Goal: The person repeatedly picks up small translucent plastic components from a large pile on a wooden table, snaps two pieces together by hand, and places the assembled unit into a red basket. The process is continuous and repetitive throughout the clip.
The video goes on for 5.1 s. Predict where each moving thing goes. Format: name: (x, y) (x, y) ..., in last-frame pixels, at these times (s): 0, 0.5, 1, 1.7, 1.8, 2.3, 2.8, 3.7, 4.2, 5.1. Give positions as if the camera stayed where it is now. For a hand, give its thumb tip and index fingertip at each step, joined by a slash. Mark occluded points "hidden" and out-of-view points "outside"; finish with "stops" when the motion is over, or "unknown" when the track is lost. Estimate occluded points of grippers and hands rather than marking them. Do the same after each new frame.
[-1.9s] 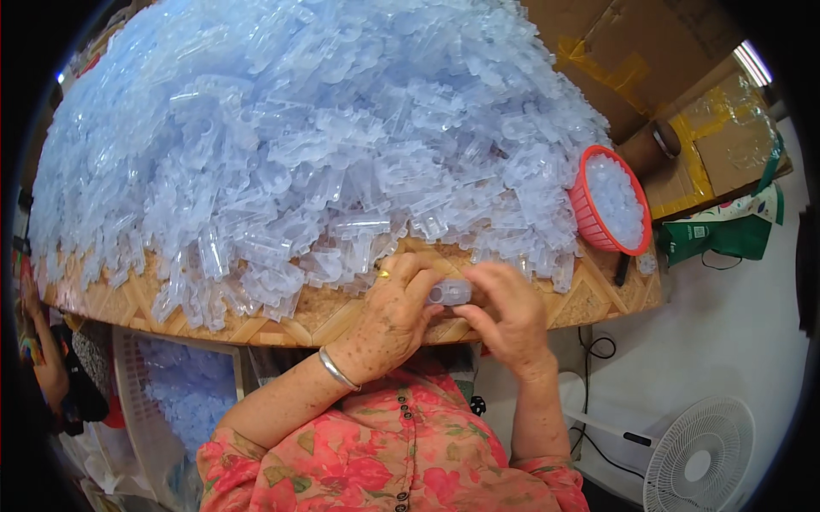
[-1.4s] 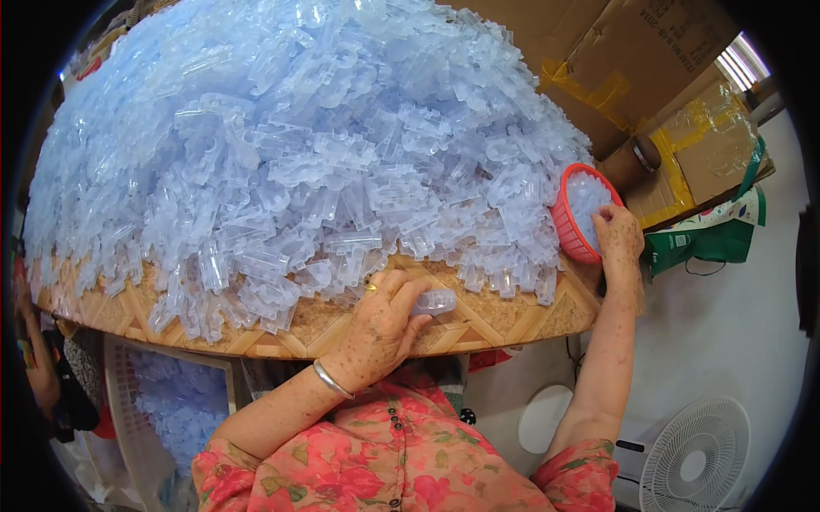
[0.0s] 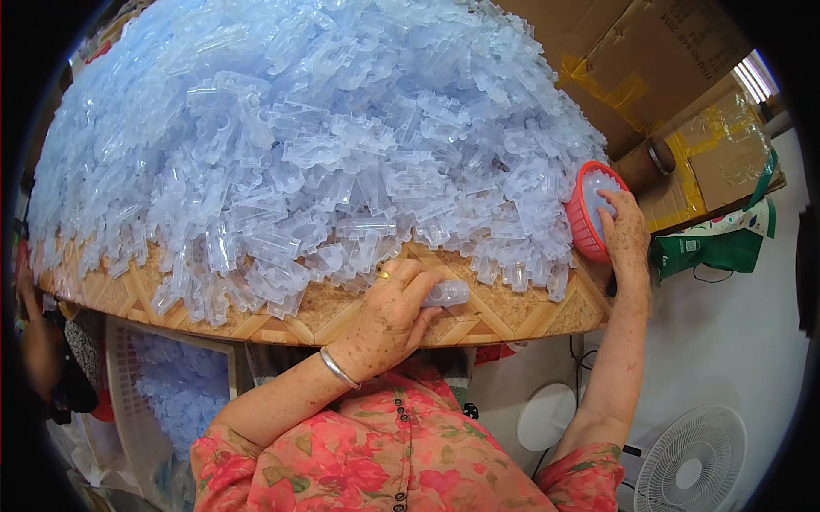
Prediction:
assembled translucent plastic housing: (443, 294) (443, 295) (445, 296) (442, 293) (442, 293) (446, 294) (445, 295) (463, 300) (468, 298) (462, 304)
small round translucent cap: hidden (617, 210) (616, 215) (494, 302) (489, 300) hidden hidden hidden hidden hidden
left hand: (431, 310)/(443, 277) (431, 311)/(441, 279) (434, 311)/(445, 279) (435, 309)/(441, 271) (434, 310)/(439, 272) (435, 311)/(438, 275) (430, 309)/(441, 277) (446, 315)/(450, 288) (449, 312)/(452, 294) (463, 320)/(457, 282)
right hand: (601, 210)/(600, 195) (608, 209)/(609, 203) (600, 208)/(607, 200) (505, 311)/(501, 293) (499, 314)/(498, 294) (467, 304)/(475, 281) (444, 306)/(450, 286) (461, 312)/(460, 284) (462, 311)/(465, 284) (484, 302)/(498, 287)

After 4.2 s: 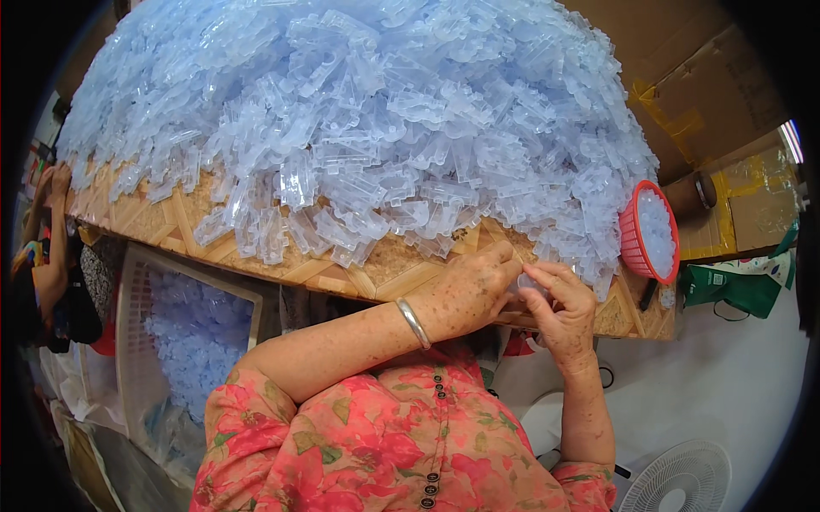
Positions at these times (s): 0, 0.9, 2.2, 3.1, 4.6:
assembled translucent plastic housing: (527, 282) (520, 286) (423, 302) hidden hidden
translucent plastic half shell: hidden hidden hidden (483, 210) (497, 259)
left hand: (506, 292)/(512, 275) (521, 300)/(520, 264) (411, 308)/(418, 278) (475, 279)/(479, 252) (474, 228)/(510, 243)
right hand: (520, 293)/(527, 268) (541, 288)/(552, 277) (529, 299)/(534, 272) (505, 240)/(505, 226) (577, 273)/(585, 264)

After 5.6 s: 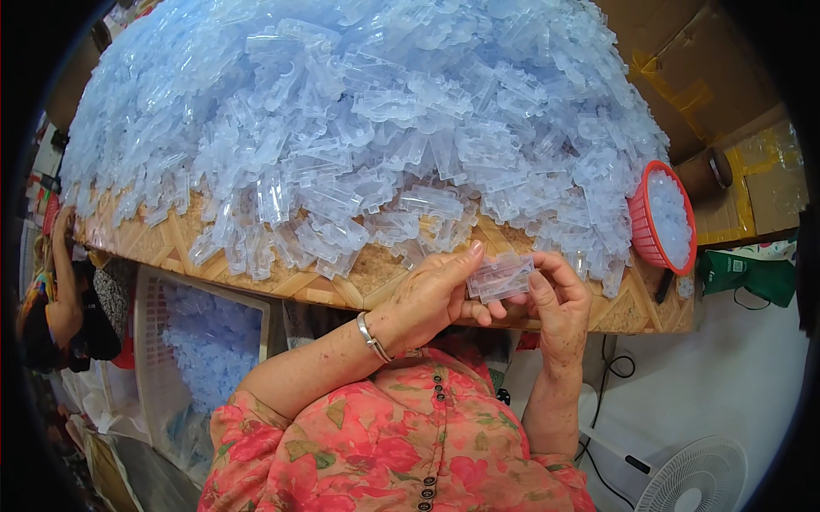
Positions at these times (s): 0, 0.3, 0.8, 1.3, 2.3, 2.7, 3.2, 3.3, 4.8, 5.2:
translucent plastic half shell: (495, 278) (509, 275) (528, 265) hidden hidden hidden hidden hidden hidden hidden
translucent plastic half shell: (507, 274) (518, 273) (534, 264) hidden hidden hidden hidden hidden hidden hidden
translucent plastic half shell: hidden hidden hidden hidden (492, 217) (495, 258) (598, 226) (595, 222) hidden hidden
translucent plastic half shell: hidden hidden hidden hidden hidden hidden hidden hidden (501, 198) (498, 273)
left hand: (474, 239)/(510, 270) (479, 244)/(510, 268) (494, 271)/(501, 249) (502, 288)/(506, 258) (475, 285)/(485, 251) (462, 245)/(494, 239) (489, 286)/(501, 276) (491, 289)/(503, 280) (466, 248)/(485, 233) (483, 261)/(506, 249)
right hand: (527, 274)/(523, 259) (539, 277)/(541, 259) (549, 275)/(556, 254) (600, 249)/(609, 237) (510, 234)/(501, 230) (519, 263)/(511, 272) (613, 237)/(611, 242) (611, 230)/(609, 233) (528, 196)/(528, 190) (537, 242)/(546, 230)

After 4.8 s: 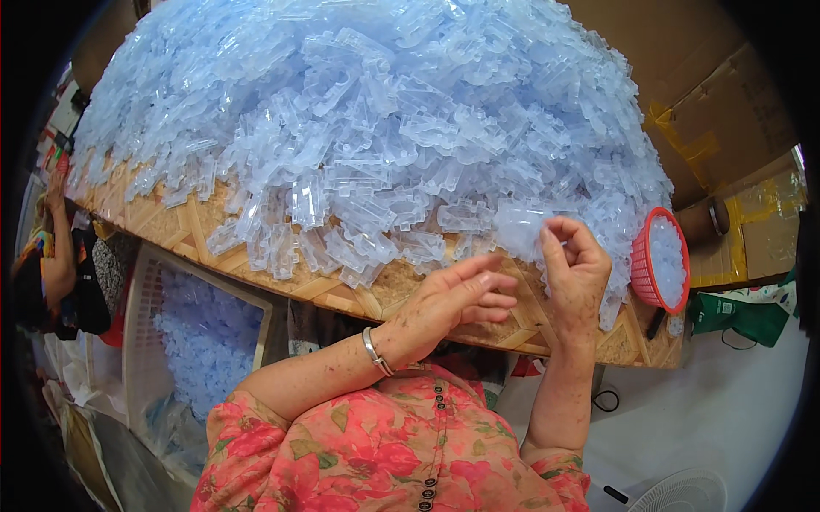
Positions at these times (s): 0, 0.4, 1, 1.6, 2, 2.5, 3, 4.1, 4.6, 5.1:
translucent plastic half shell: (520, 230) (510, 300) (506, 275) (519, 284) (518, 285) (518, 288) (517, 290) (521, 298) (529, 299) (528, 303)
translucent plastic half shell: hidden hidden (601, 260) (525, 285) (524, 289) (523, 291) (522, 292) (525, 301) (532, 302) (532, 305)
left hand: (487, 273)/(502, 261) (501, 287)/(519, 278) (490, 264)/(512, 250) (504, 281)/(522, 255) (505, 284)/(524, 257) (503, 293)/(519, 260) (501, 296)/(518, 261) (506, 314)/(534, 272) (511, 317)/(538, 275) (517, 336)/(547, 277)
right hand: (545, 232)/(545, 226) (548, 274)/(557, 265) (583, 269)/(609, 262) (500, 312)/(534, 290) (497, 310)/(551, 260) (489, 310)/(547, 263) (487, 311)/(547, 267) (488, 313)/(551, 277) (497, 316)/(559, 274) (490, 322)/(559, 279)

